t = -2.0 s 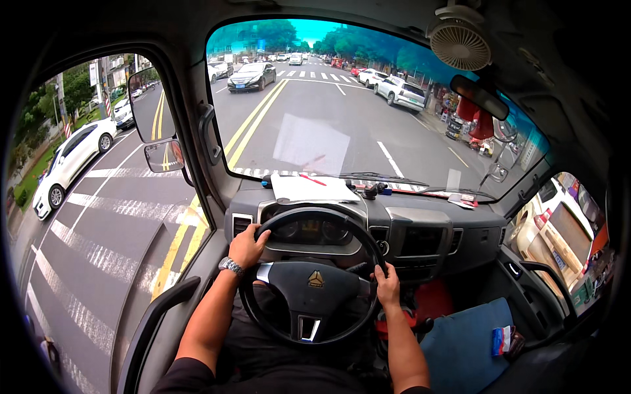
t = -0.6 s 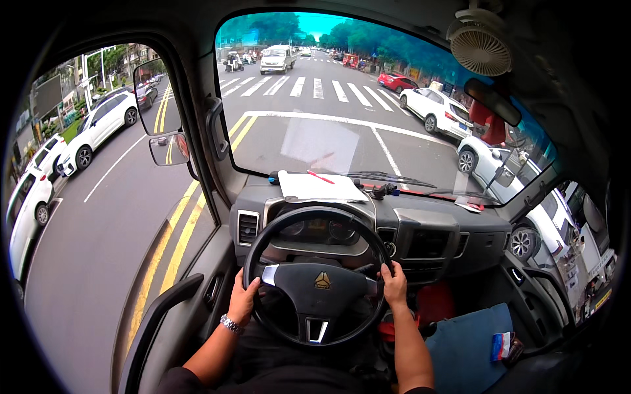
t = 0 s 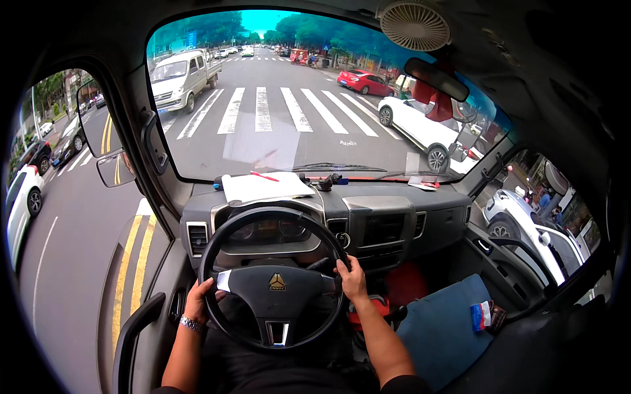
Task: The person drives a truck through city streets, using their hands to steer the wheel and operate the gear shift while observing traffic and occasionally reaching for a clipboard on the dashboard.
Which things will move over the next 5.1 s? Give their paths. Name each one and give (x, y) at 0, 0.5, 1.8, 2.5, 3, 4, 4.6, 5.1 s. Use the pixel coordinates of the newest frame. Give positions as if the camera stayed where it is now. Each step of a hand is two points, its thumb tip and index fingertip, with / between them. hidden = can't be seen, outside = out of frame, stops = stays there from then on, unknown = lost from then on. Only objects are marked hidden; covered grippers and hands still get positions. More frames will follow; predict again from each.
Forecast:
black steering wheel: (274, 279) (273, 279) (270, 280) (273, 284) (273, 287) (265, 287) stops
left hand: (210, 280)/(212, 275) (217, 312)/(199, 299) (215, 266)/(195, 251) (292, 214)/(276, 217) (367, 311)/(349, 301) (245, 328)/(249, 313) (208, 317)/(192, 305) (196, 281)/(187, 270)
right hand: (338, 261)/(341, 259) (338, 263)/(339, 260) (339, 275)/(349, 262) (339, 281)/(342, 279) (292, 371)/(284, 359) (321, 245)/(325, 253) (308, 338)/(310, 339) (321, 327)/(316, 322)

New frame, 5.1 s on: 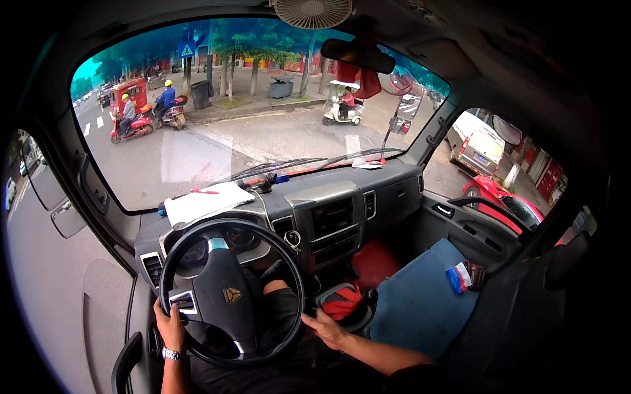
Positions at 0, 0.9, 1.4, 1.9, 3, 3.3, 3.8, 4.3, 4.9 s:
gear shift lever with black knob: (370, 296) (370, 296) (363, 301) (353, 282) (365, 298) stops
left hand: (173, 304)/(162, 296) (213, 218)/(203, 227) (254, 218)/(243, 220) (225, 216)/(211, 223) (221, 219)/(203, 227) (224, 220)/(205, 228) (224, 220)/(204, 228) (221, 220)/(202, 227) (216, 225)/(197, 232)
right hand: (301, 314)/(296, 310) (295, 312)/(297, 313) (349, 292)/(355, 286) (344, 290)/(351, 283) (305, 290)/(305, 286) (305, 295)/(305, 290) (303, 296)/(305, 288) (300, 296)/(303, 289) (303, 291)/(307, 283)

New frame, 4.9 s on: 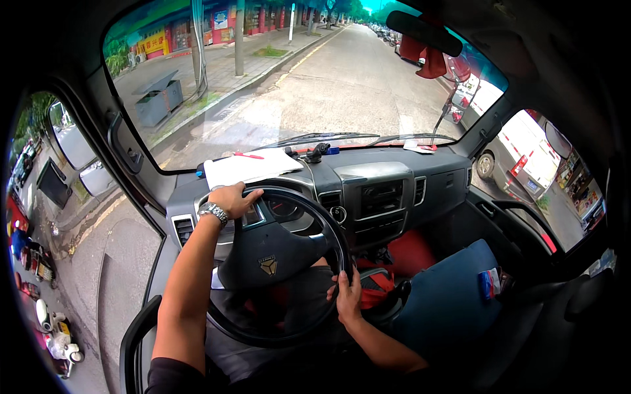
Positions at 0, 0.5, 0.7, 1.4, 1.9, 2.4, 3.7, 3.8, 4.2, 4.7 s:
left hand: (260, 192)/(238, 197) (202, 240)/(198, 247) (199, 259)/(200, 266) (297, 362)/(293, 357) (273, 318)/(278, 289) (216, 212)/(205, 204) (213, 229)/(209, 229) (214, 230)/(210, 229) (209, 232)/(205, 235) (210, 244)/(207, 244)
right hand: (343, 272)/(347, 263) (343, 279)/(348, 269) (342, 285)/(348, 273) (336, 231)/(333, 228) (201, 217)/(215, 217) (229, 348)/(220, 336) (336, 262)/(342, 251) (337, 262)/(344, 251) (332, 258)/(339, 246) (343, 257)/(347, 247)

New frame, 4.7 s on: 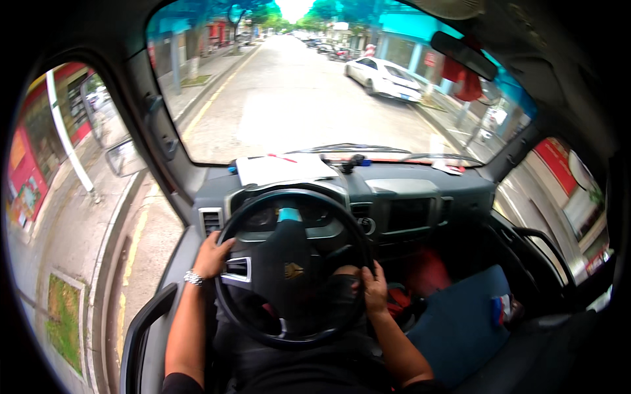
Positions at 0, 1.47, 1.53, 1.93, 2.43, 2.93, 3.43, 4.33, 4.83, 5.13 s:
gear shift lever with black knob: (417, 305) (417, 305) (417, 305) (411, 299) (411, 290) (416, 300) (415, 299) (412, 292) (405, 274) (406, 275)
left hand: (234, 240)/(230, 239) (230, 231)/(230, 235) (232, 232)/(231, 235) (224, 246)/(225, 248) (221, 262)/(222, 263) (225, 236)/(231, 239) (229, 235)/(222, 227) (235, 223)/(228, 220) (238, 220)/(232, 217) (240, 221)/(233, 217)
right hand: (365, 268)/(369, 258) (361, 240)/(359, 235) (366, 243)/(364, 240) (393, 292)/(403, 287) (404, 272)/(405, 272) (411, 284)/(410, 285) (410, 283)/(409, 282) (403, 277)/(405, 272) (390, 265)/(394, 263) (392, 265)/(395, 264)

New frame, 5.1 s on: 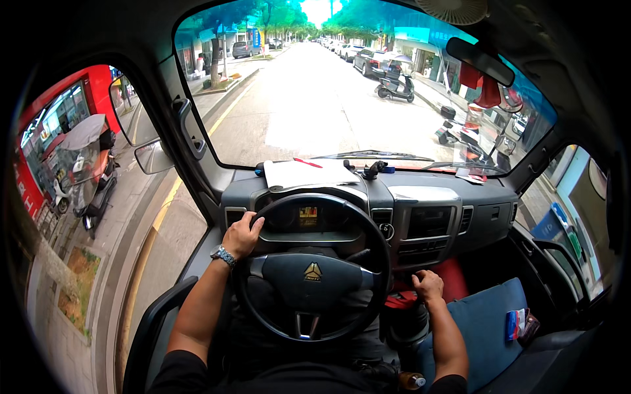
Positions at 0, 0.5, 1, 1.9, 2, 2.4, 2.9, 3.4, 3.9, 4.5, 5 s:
left hand: (261, 219)/(256, 216) (261, 220)/(256, 217) (258, 219)/(254, 218) (266, 213)/(261, 208) (268, 213)/(263, 209) (271, 214)/(265, 209) (276, 212)/(269, 207) (295, 203)/(286, 199) (293, 205)/(284, 201) (272, 215)/(265, 214) (266, 221)/(258, 220)
right hand: (413, 276)/(417, 276) (407, 252)/(407, 252) (370, 239)/(374, 233) (374, 246)/(379, 240) (375, 247)/(380, 242) (377, 249)/(381, 245) (380, 253)/(383, 249) (382, 275)/(387, 270) (384, 272)/(390, 267) (383, 248)/(386, 242) (378, 243)/(382, 236)

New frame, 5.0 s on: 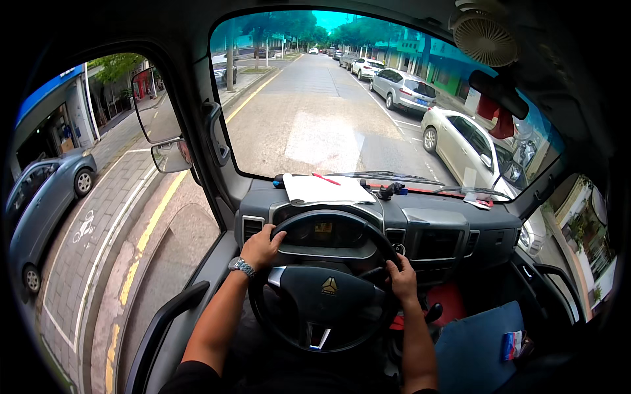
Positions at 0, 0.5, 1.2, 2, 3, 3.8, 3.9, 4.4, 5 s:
left hand: (284, 233)/(274, 231) (279, 239)/(270, 236) (277, 239)/(268, 236) (277, 238)/(267, 235) (277, 243)/(268, 241) (276, 247)/(268, 245) (273, 252)/(264, 250) (265, 293)/(255, 286) (261, 283)/(254, 276)
right hand: (388, 262)/(392, 256) (386, 258)/(391, 251) (386, 255)/(390, 248) (385, 257)/(390, 249) (388, 257)/(397, 246) (389, 254)/(397, 243) (386, 250)/(394, 238) (361, 228)/(364, 215) (369, 234)/(374, 223)

